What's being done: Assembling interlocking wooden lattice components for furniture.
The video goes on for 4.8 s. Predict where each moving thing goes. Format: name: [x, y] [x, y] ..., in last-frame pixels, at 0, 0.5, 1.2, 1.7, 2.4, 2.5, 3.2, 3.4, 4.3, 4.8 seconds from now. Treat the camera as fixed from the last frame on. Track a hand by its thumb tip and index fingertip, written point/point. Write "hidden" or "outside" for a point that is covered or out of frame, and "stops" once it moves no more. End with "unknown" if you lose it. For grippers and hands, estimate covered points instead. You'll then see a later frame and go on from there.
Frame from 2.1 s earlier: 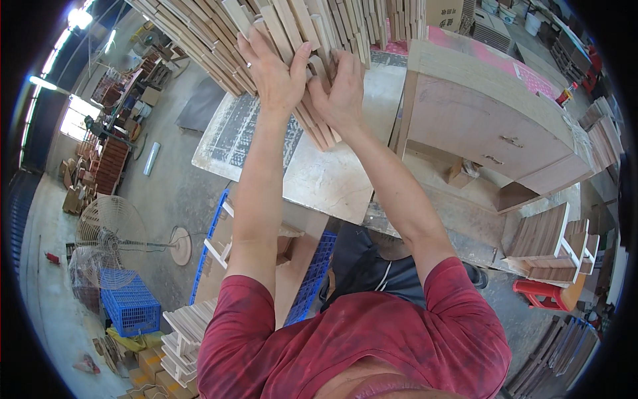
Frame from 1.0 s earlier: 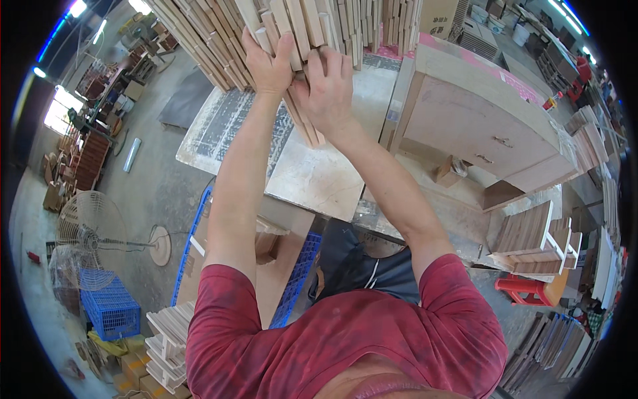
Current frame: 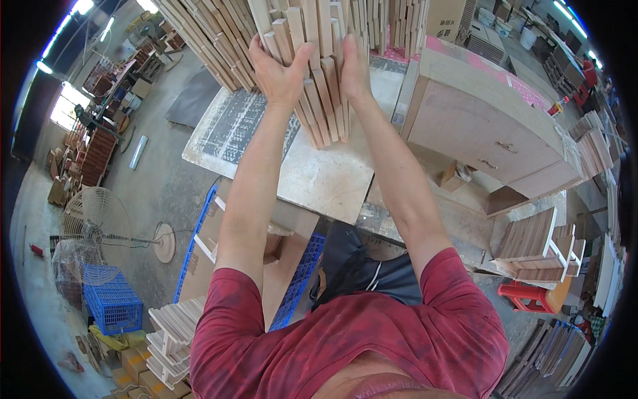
tall stack of wooden lattice pieces: [315, 70] [307, 72] [327, 66] [334, 65] [308, 79] [305, 77] [290, 76] [288, 70] [287, 70] [279, 73]
left hand: [309, 45]/[257, 33] [261, 47]/[263, 39] [264, 43]/[280, 38] [285, 72]/[288, 65] [254, 63]/[218, 57] [276, 23]/[213, 16] [263, 23]/[223, 24] [264, 23]/[225, 22] [254, 30]/[248, 30] [230, 41]/[242, 34]
right hand: [347, 36]/[343, 28] [316, 55]/[343, 35] [342, 47]/[345, 38] [360, 51]/[351, 47] [328, 85]/[350, 77] [320, 83]/[342, 74] [293, 95]/[325, 64] [291, 94]/[321, 64] [285, 81]/[335, 42] [277, 88]/[329, 45]

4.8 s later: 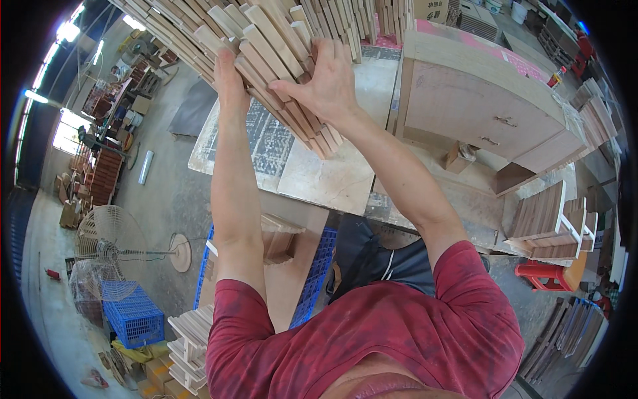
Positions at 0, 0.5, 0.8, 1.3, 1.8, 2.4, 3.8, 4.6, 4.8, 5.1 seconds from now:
tall stack of wooden lattice pieces: [277, 72] [282, 80] [288, 80] [298, 82] [317, 70] stops
H-shaped wooden frame: [569, 223] [569, 223] [569, 223] [569, 223] [569, 223] [560, 220] [438, 227] [442, 249] [437, 240] [426, 228]
H-shaped wooden frame: [232, 239] [232, 239] [232, 239] [232, 239] [232, 239] [232, 239] [230, 232] [444, 247] [436, 243] [427, 232]
left hand: [223, 47]/[235, 39] [227, 61]/[237, 47] [235, 60]/[243, 46] [328, 145]/[281, 124] [342, 127]/[297, 114] [344, 125]/[305, 113] [223, 245]/[217, 242] [433, 256]/[433, 250] [431, 248]/[430, 248] [423, 237]/[424, 239]
right hand: [274, 87]/[320, 39] [286, 74]/[331, 24] [276, 56]/[308, 23] [351, 197]/[365, 153] [532, 278]/[555, 257] [568, 240]/[571, 231] [451, 246]/[446, 246] [448, 260]/[446, 252] [445, 253]/[442, 247] [437, 244]/[433, 241]

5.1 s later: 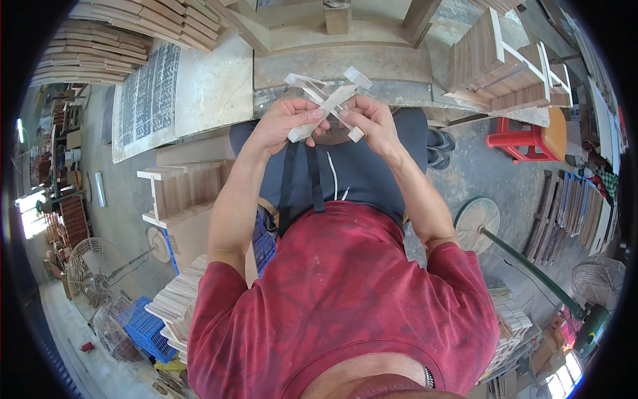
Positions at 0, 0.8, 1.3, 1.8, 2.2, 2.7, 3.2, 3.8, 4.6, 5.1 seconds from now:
H-shaped wooden frame: [327, 104] [325, 101] [333, 96] [339, 98] [342, 108] [341, 126] [297, 103] [310, 115] [342, 116] [342, 104]
H-shaped wooden frame: [327, 107] [324, 103] [333, 99] [340, 101] [358, 118] [368, 137] [324, 113] [335, 128] [351, 128] [347, 111]
left hand: [320, 112]/[325, 115] [317, 105]/[320, 110] [325, 104]/[326, 108] [330, 109]/[332, 112] [343, 133]/[342, 114] [345, 145]/[338, 123] [312, 122]/[307, 93] [320, 138]/[318, 140] [333, 131]/[332, 139] [335, 112]/[331, 121]
right hand: [343, 115]/[339, 114] [342, 109]/[338, 110] [349, 109]/[346, 110] [355, 111]/[350, 110] [357, 136]/[357, 111] [350, 152]/[356, 128] [341, 136]/[346, 110] [331, 155]/[338, 148] [340, 149]/[331, 146] [339, 124]/[346, 138]

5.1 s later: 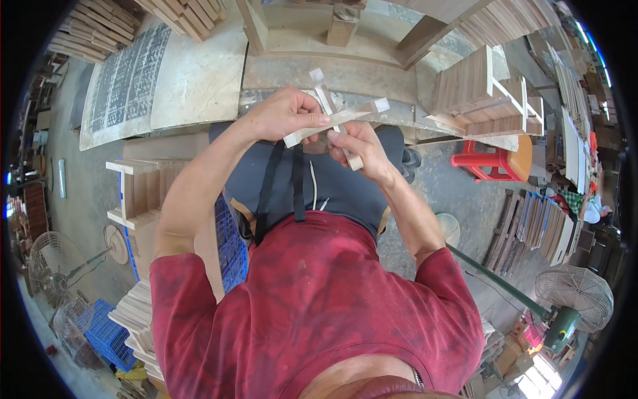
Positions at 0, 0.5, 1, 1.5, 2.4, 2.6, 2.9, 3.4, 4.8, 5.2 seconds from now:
H-shaped wooden frame: [332, 113] [328, 97] [338, 38] [350, 25] [328, 23] [332, 21] [328, 24] [346, 16] [326, 19] [347, 19]
H-shaped wooden frame: [337, 120] [331, 106] [336, 36] [343, 21] [316, 21] [319, 19] [315, 21] [332, 11] [311, 18] [335, 14]
left hand: [328, 120]/[320, 128] [321, 104]/[319, 115] [320, 51]/[306, 46] [333, 16]/[323, 12] [320, 24]/[304, 27] [324, 24]/[307, 26] [324, 26]/[306, 27] [329, 19]/[310, 17] [320, 23]/[305, 24] [329, 20]/[312, 21]
right hand: [330, 132]/[334, 147] [330, 115]/[327, 129] [349, 58]/[357, 54] [358, 26]/[377, 33] [343, 36]/[355, 40] [347, 36]/[361, 38] [347, 41]/[357, 41] [350, 32]/[365, 35] [343, 37]/[355, 39] [353, 39]/[364, 43]

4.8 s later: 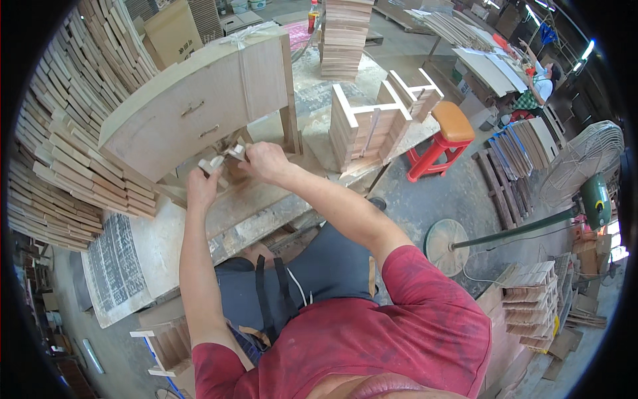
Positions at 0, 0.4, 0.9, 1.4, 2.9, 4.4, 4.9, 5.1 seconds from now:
H-shaped wooden frame: [228, 156] [240, 147] [212, 215] [195, 263] [159, 251] stops
H-shaped wooden frame: [217, 162] [230, 149] [210, 209] [192, 263] [159, 252] stops
H-shaped wooden frame: [374, 109] [374, 109] [374, 109] [374, 109] [374, 109] [246, 236] [268, 234] [264, 238]
H-shaped wooden frame: [155, 353] [155, 353] [155, 353] [155, 353] [155, 353] [181, 331] [272, 247] [273, 244]
left hand: [221, 167]/[213, 172] [226, 160]/[217, 167] [202, 238]/[202, 236] [191, 271]/[182, 265] [158, 277]/[176, 268] [190, 337]/[184, 332] [265, 268]/[255, 260] [265, 264]/[262, 258]
right hand: [243, 167]/[251, 161] [249, 164]/[260, 160] [258, 198]/[245, 191] [206, 249]/[203, 242] [316, 199]/[311, 194] [253, 250]/[251, 245] [287, 252]/[278, 244] [284, 252]/[274, 243]

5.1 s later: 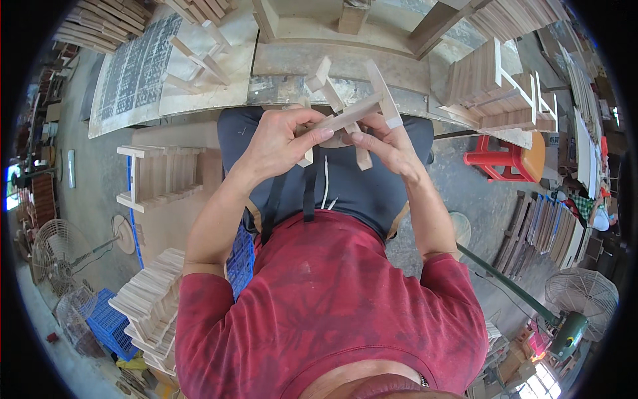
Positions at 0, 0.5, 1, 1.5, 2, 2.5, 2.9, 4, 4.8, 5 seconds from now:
H-shaped wooden frame: [338, 106] [336, 105] [331, 100] [322, 95] [333, 91] [333, 108] [333, 111] [336, 77] [370, 8] [364, 8]
H-shaped wooden frame: [344, 118] [335, 106] [326, 99] [320, 96] [348, 98] [363, 117] [363, 122] [336, 76] [350, 7] [343, 9]
left hand: [327, 133]/[324, 124] [324, 116]/[325, 123] [312, 106]/[315, 115] [308, 105]/[310, 113] [328, 114]/[321, 105] [336, 138]/[327, 109] [338, 140]/[330, 108] [329, 73]/[330, 71] [342, 13]/[331, 11] [337, 17]/[326, 15]
right hand: [355, 134]/[346, 117] [352, 123]/[335, 116] [343, 117]/[330, 116] [337, 115]/[324, 111] [343, 114]/[341, 92] [341, 135]/[345, 118] [344, 138]/[347, 118] [352, 120]/[356, 87] [370, 19]/[389, 27] [366, 21]/[386, 33]

